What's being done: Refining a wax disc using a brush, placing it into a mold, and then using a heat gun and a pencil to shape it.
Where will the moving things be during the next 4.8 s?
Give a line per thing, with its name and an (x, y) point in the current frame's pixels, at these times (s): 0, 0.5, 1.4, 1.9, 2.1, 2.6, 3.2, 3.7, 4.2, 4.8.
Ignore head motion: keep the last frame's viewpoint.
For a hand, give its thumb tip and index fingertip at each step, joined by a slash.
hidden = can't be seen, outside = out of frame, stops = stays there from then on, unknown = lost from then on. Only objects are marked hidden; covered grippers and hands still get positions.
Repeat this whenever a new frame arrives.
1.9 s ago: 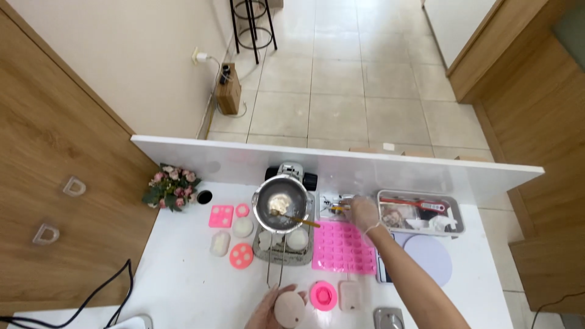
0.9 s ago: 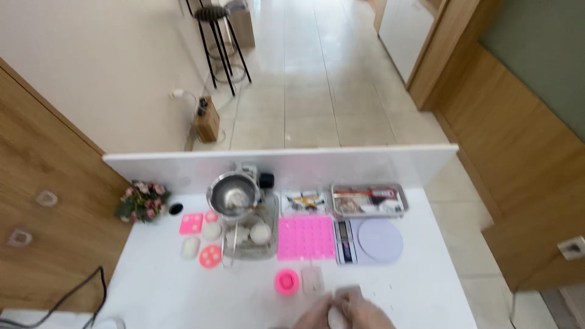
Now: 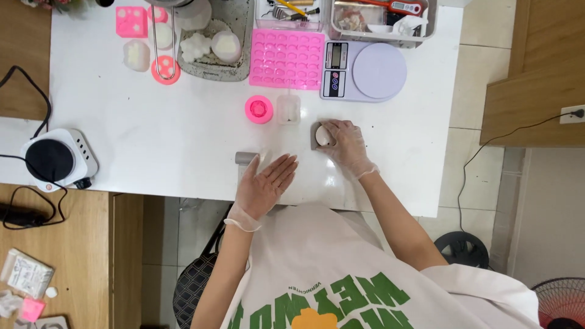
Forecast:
white wax disc: (324, 135) (324, 137) (324, 145) hidden hidden hidden (224, 148) (168, 129) stops
grey square silicone mold: (319, 136) (319, 136) (322, 145) (318, 144) (311, 141) (281, 144) (218, 142) (167, 128) stops
left hand: (257, 152)/(285, 153) (256, 153)/(286, 152) (205, 164)/(249, 149) (101, 178)/(148, 157) (72, 161)/(121, 146) (49, 132)/(98, 125) (33, 107)/(81, 103) outside outside outside
right hand: (318, 151)/(323, 124) (317, 154)/(323, 123) (332, 156)/(324, 131) (325, 157)/(323, 129) (314, 156)/(319, 129) (284, 156)/(291, 138) (218, 161)/(225, 144) (138, 129)/(136, 112) outside outside

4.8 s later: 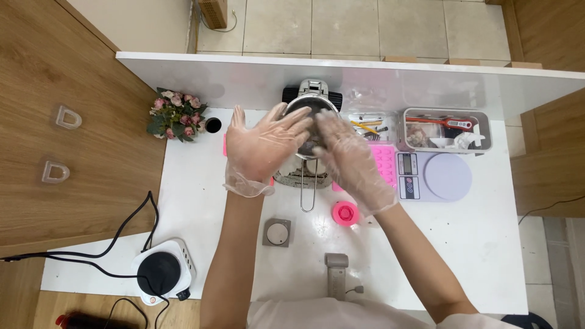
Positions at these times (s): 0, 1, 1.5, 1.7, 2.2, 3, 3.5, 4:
grey square silicone mold: (276, 232) (276, 232) (274, 233) (271, 232) (266, 233) (263, 237) (256, 239) (243, 245)
left hand: (239, 102)/(285, 96) (228, 206)/(236, 198) (270, 240)/(266, 227) (271, 243)/(270, 228) (277, 246)/(275, 226) (268, 240)/(266, 228) (276, 244)/(270, 229) (279, 247)/(275, 243)
right hand: (307, 155)/(308, 113) (297, 262)/(295, 244) (281, 249)/(284, 218) (285, 253)/(281, 220) (285, 251)/(280, 217) (285, 241)/(290, 221) (283, 242)/(283, 221) (284, 250)/(286, 235)

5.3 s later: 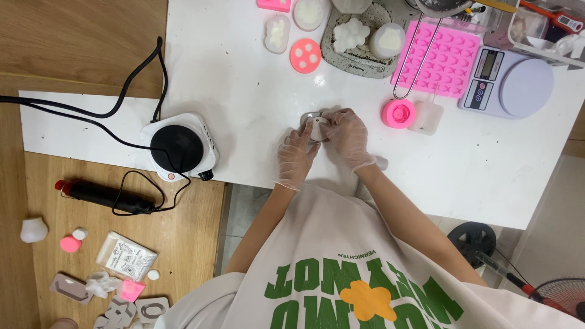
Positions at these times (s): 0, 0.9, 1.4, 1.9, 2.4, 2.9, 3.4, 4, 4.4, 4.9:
white wax disc: (318, 129) (318, 130) (318, 125) (307, 116) (281, 111) hidden hidden (330, 112) stops
black heat gun with red nozzle: (103, 196) (103, 196) (103, 196) (103, 196) (103, 196) (103, 196) (103, 196) (98, 208) (84, 262) (306, 196)
left hand: (318, 147)/(310, 121) (318, 148)/(312, 123) (319, 147)/(316, 123) (316, 144)/(301, 128) (297, 155)/(274, 132) unknown
right hand: (322, 126)/(325, 116) (326, 127)/(334, 126) (324, 123)/(339, 115) (335, 151)/(337, 118) (325, 96)/(314, 95) unknown

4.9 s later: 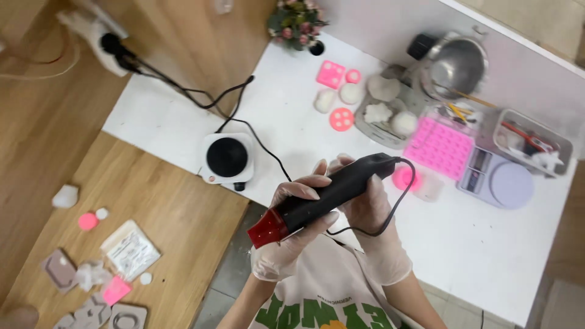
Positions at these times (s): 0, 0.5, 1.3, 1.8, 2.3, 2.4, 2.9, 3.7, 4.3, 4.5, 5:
black heat gun with red nozzle: (322, 198) (386, 185) (441, 205) (431, 193) (440, 180) (432, 180) (427, 169) (412, 171) (380, 169) stops
left hand: (332, 217)/(311, 198) (377, 165)/(386, 150) (418, 197)/(412, 185) (421, 214)/(417, 196) (350, 113)/(355, 104) (363, 102)/(370, 90) (405, 184)/(413, 144) (380, 161)/(389, 138) (399, 108)/(405, 95) (398, 104)/(410, 90) (396, 104)/(406, 90)
right hand: (370, 177)/(345, 157) (393, 219)/(417, 183) (511, 215)/(463, 187) (511, 206)/(466, 181) (483, 175)/(454, 163) (460, 175)/(443, 162) (429, 171)/(432, 151) (386, 174)/(398, 158) (367, 173)/(376, 162) (365, 173)/(374, 162) (362, 171)/(371, 160)

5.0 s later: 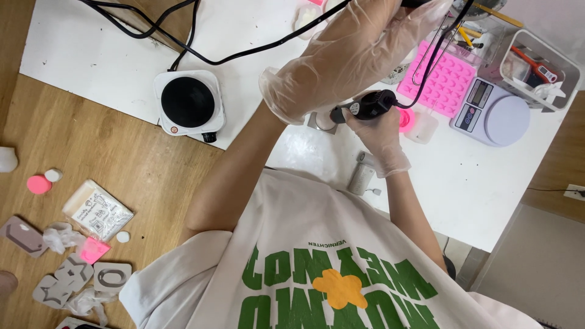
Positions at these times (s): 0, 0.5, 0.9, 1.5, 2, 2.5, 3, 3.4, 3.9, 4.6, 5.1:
black heat gun with red nozzle: (364, 107) (357, 106) (359, 108) (355, 106) (360, 107) (357, 105) (361, 110) (363, 106) (355, 110) (359, 117) (349, 113)
left hand: (426, 19)/outside (428, 16)/outside (425, 13)/outside (422, 13)/outside (419, 8)/outside (419, 7)/outside (426, 14)/outside (423, 14)/outside (420, 0)/outside outside outside
right hand: (348, 114)/(358, 100) (343, 113)/(356, 103) (344, 114)/(356, 104) (341, 113)/(352, 101) (346, 115)/(354, 102) (343, 113)/(353, 98) (347, 118)/(355, 101) (345, 115)/(355, 97) (343, 118)/(350, 101) (344, 119)/(356, 106) (336, 118)/(347, 104)

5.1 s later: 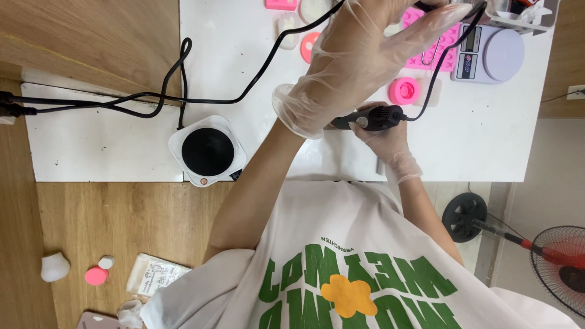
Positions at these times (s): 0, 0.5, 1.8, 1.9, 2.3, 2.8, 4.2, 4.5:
left hand: (456, 28)/(454, 10) (450, 26)/(446, 10) (453, 23)/(440, 19) (454, 24)/(441, 23) (448, 20)/(441, 7) (441, 24)/(437, 6) (430, 26)/(426, 13) (429, 27)/(425, 9)

